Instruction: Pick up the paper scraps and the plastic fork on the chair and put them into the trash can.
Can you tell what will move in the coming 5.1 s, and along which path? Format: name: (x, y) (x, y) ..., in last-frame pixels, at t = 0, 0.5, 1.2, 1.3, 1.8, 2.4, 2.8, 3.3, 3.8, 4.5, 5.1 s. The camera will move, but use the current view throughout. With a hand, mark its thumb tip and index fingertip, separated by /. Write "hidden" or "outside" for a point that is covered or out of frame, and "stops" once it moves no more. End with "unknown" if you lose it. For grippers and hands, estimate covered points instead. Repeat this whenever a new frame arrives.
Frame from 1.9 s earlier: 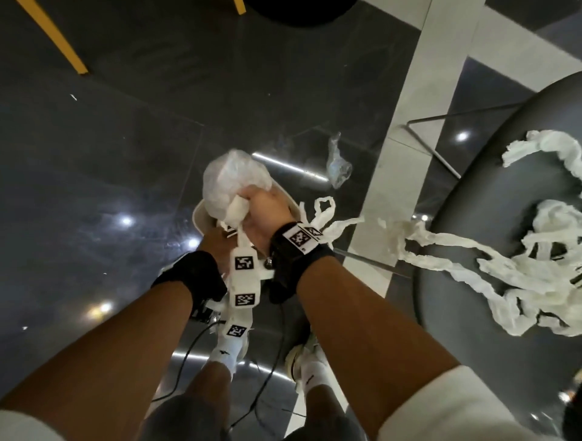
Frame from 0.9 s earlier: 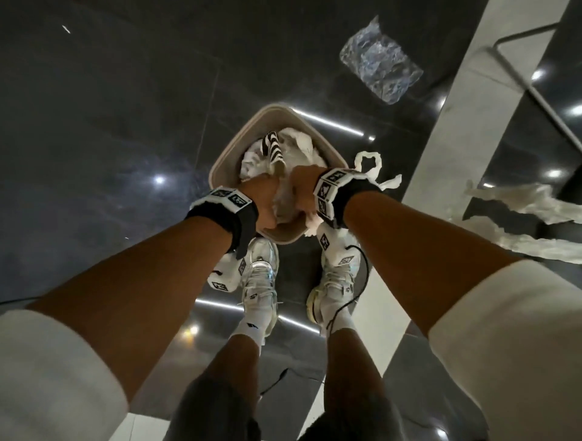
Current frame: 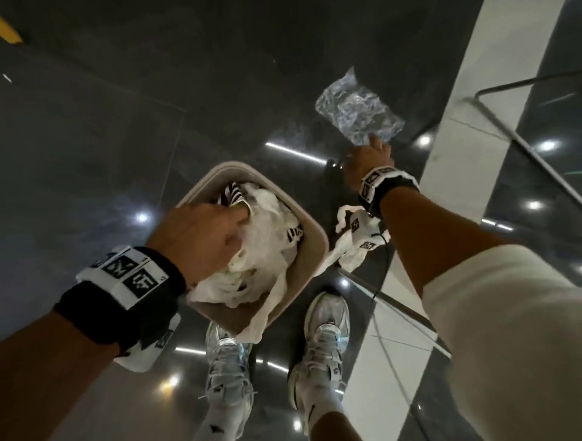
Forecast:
small beige trash can: (250, 247) (236, 243) (230, 248) (226, 244) (226, 221) (217, 232) (228, 239) (241, 232) (258, 240) (247, 238) (243, 246)
clear plastic wrapper: (357, 111) (358, 144) (332, 220) (337, 204) (355, 219) (371, 169) hidden hidden hidden hidden hidden
twisted white paper strip: (346, 232) (346, 232) (346, 232) (346, 232) (349, 253) (336, 210) (151, 234) (254, 248) (291, 253) (241, 242) hidden
left hand: (237, 231)/(245, 224) (239, 218)/(246, 215) (195, 196)/(205, 167) (186, 193)/(192, 163) (176, 180)/(177, 148) (170, 199)/(164, 176) (175, 212)/(166, 196) (174, 224)/(170, 210) (187, 247)/(185, 233) (184, 258)/(184, 250) (191, 254)/(212, 216)
right hand: (348, 166)/(347, 158) (347, 173)/(365, 167) (309, 233)/(310, 230) (315, 231)/(316, 229) (304, 257)/(338, 234) (332, 200)/(334, 204) (188, 284)/(199, 276) (225, 270)/(248, 247) (289, 262)/(291, 255) (233, 252)/(229, 217) (236, 290)/(254, 257)

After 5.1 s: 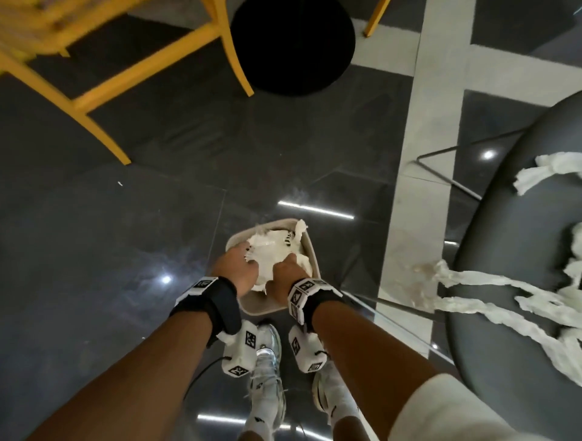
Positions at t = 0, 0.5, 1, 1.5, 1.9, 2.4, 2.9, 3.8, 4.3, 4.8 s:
tangled pile of white paper strips: (550, 314) (550, 314) (550, 314) (516, 282) (529, 280) (564, 294) (457, 259) (286, 253) (275, 262) (258, 247)
black and white striped paper cone: hidden hidden hidden hidden outside outside outside (265, 247) hidden hidden
left hand: (251, 263)/(258, 246) (243, 275)/(245, 267) (340, 288)/(340, 264) (545, 324)/(548, 316) outside outside outside/(547, 234) (268, 260)/(255, 249) (254, 272)/(253, 246) (360, 242)/(354, 217)
right hand: (272, 285)/(280, 270) (273, 295)/(270, 251) (427, 299)/(417, 291) outside outside outside outside (268, 272)/(271, 263) (276, 265)/(284, 244) (438, 263)/(426, 252)

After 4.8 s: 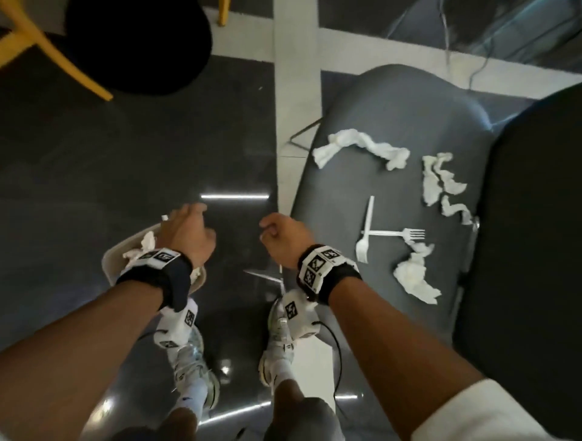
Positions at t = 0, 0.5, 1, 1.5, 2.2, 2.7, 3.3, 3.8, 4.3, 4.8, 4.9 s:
long white paper strip: (359, 142) (359, 152) (367, 204) (377, 195) (327, 203) (114, 250) (145, 250) (144, 255) (145, 262) hidden hidden
white plastic fork: (366, 230) (366, 230) hidden hidden (302, 257) (145, 300) hidden hidden hidden hidden hidden
white plastic fork: (397, 234) (397, 234) (398, 226) (412, 203) (323, 224) (152, 242) hidden hidden hidden hidden hidden
crumpled white paper scrap: (416, 275) (416, 275) (414, 251) (436, 208) (343, 232) (163, 268) (163, 260) (169, 273) (177, 275) hidden hidden
small white paper strips: (444, 185) (444, 185) (444, 185) (433, 181) (328, 244) (167, 249) hidden hidden hidden hidden hidden
left hand: (206, 232)/(202, 212) (370, 181)/(383, 160) (374, 218)/(380, 204) (377, 201)/(380, 195) (321, 216)/(324, 211) (135, 268)/(137, 262) (159, 258)/(157, 255) (155, 280)/(151, 263) (152, 309)/(152, 288) outside outside
right hand: (263, 237)/(259, 229) (411, 265)/(412, 221) (426, 236)/(421, 226) (434, 227)/(429, 189) (343, 238)/(337, 232) (173, 257)/(174, 251) (162, 276)/(176, 239) (182, 286)/(183, 260) (210, 297)/(209, 289) outside outside

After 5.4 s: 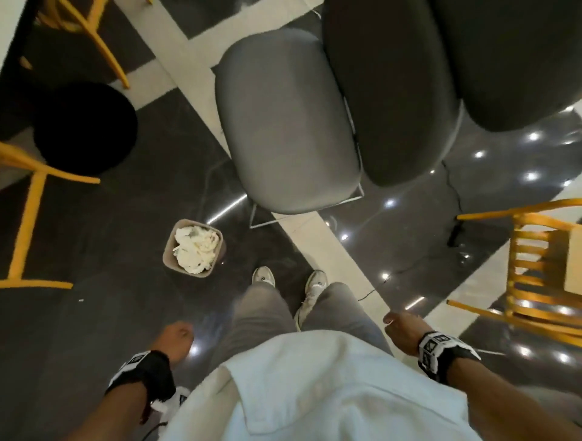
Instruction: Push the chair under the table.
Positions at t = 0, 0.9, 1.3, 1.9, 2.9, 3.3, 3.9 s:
left hand: (187, 339)/(192, 340) (356, 242)/(354, 239) (382, 219)/(382, 224) (513, 49)/(521, 52) outside outside outside
right hand: (391, 326)/(385, 321) (519, 291)/(512, 291) (538, 241)/(530, 243) (529, 98)/(518, 104) outside outside outside

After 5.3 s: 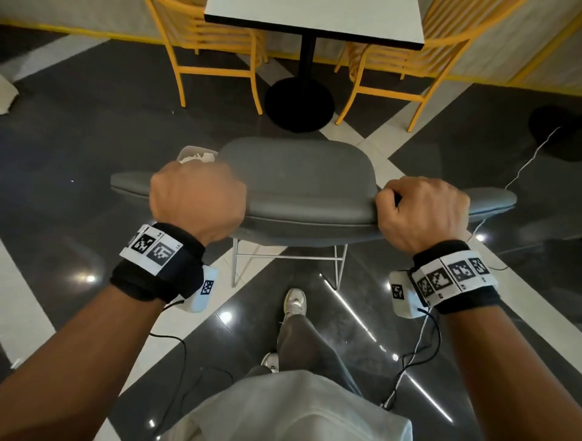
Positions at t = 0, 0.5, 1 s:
left hand: (227, 179)/(220, 193) (236, 61)/(233, 78) (245, 0)/(241, 18)
right hand: (391, 190)/(401, 213) (373, 83)/(384, 105) (364, 19)/(374, 40)

